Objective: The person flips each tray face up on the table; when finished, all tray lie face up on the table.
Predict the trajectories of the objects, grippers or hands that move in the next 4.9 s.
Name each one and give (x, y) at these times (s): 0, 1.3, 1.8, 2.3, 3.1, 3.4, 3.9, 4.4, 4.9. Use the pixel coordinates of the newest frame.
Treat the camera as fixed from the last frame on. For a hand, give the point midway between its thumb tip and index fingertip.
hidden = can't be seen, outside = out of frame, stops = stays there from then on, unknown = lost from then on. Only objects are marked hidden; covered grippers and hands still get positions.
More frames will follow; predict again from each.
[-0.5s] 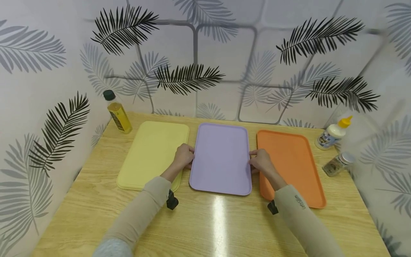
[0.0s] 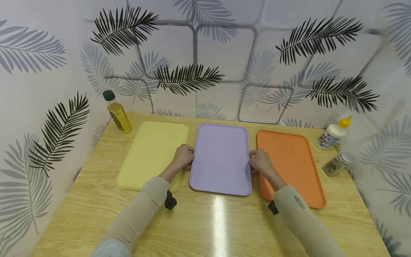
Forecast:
left hand: (196, 152) (147, 151) (146, 150) stops
right hand: (248, 156) (194, 148) (179, 152) (178, 154) (176, 152) (178, 149) (180, 147) (182, 142) (182, 142)

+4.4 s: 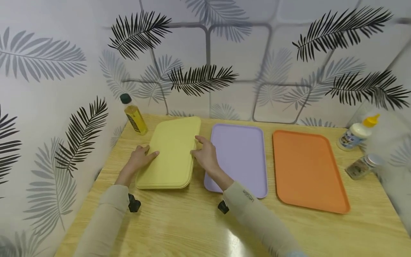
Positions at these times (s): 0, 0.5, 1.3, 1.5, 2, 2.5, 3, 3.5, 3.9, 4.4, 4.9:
yellow tray: (171, 153) (171, 154) (175, 152) (175, 152) (176, 152) (176, 151) (175, 148) (175, 147) (175, 144) (177, 147) (178, 146)
left hand: (159, 147) (159, 149) (158, 170) (160, 174) (161, 175) (161, 175) (163, 176) (166, 176) (168, 174) (168, 166) (168, 163)
right hand: (196, 143) (196, 143) (199, 142) (199, 141) (199, 140) (197, 136) (194, 129) (189, 124) (186, 121) (185, 118) (181, 117)

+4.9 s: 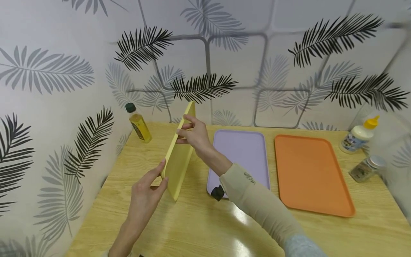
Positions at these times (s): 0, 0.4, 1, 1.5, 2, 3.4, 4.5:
yellow tray: (180, 152) (179, 152) (178, 151) (172, 153) (168, 154) (175, 157) (174, 163)
left hand: (171, 168) (169, 166) (162, 164) (153, 165) (143, 162) (146, 156) (156, 152)
right hand: (183, 124) (185, 124) (195, 152) (193, 158) (197, 158) (208, 158) (207, 159)

